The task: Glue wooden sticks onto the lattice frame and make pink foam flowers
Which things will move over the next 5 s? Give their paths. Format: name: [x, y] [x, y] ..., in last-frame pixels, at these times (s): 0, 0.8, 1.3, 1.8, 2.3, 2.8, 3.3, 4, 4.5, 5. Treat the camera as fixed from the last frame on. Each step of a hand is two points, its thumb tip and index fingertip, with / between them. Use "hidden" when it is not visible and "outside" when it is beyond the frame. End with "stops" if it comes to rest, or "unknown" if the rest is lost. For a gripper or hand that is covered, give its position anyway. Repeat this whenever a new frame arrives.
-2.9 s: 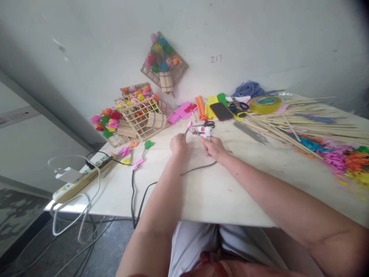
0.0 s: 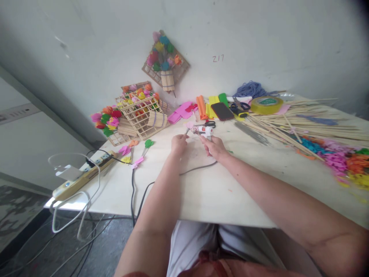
white hot glue gun: [205, 131] [191, 134] [180, 136] [170, 137] stops
light pink foam flower on a stem: [190, 126] [157, 109] [184, 107] [188, 115] [205, 126] [191, 125] [206, 131] [212, 134] stops
left hand: [186, 135]/[189, 138] [159, 121]/[163, 121] [179, 122]/[182, 122] [182, 128]/[185, 127] [199, 136]/[201, 138] [189, 134]/[191, 136] [198, 139]/[199, 142] [205, 142]/[205, 146] stops
right hand: [200, 136]/[203, 144] [193, 140]/[193, 133] unknown

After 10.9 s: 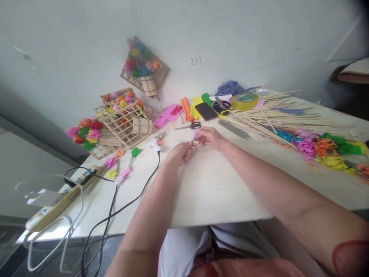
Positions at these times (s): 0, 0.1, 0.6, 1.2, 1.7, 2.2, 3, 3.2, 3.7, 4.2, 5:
right hand: [197, 131]/[195, 134] [196, 133]/[194, 134] [195, 134]/[196, 137] [195, 134]/[198, 136] [196, 132]/[199, 135] [197, 133]/[200, 135] [196, 130]/[195, 130] [197, 135]/[193, 126] [197, 138]/[191, 130] [197, 140]/[194, 136] [195, 139]/[192, 138]

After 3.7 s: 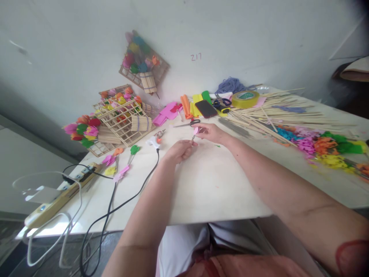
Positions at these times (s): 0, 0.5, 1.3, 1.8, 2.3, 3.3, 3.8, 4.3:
right hand: [196, 136]/[191, 127] [196, 138]/[193, 134] [194, 137]/[192, 135] [193, 136]/[191, 134] [193, 134]/[193, 132] [192, 133]/[197, 131] stops

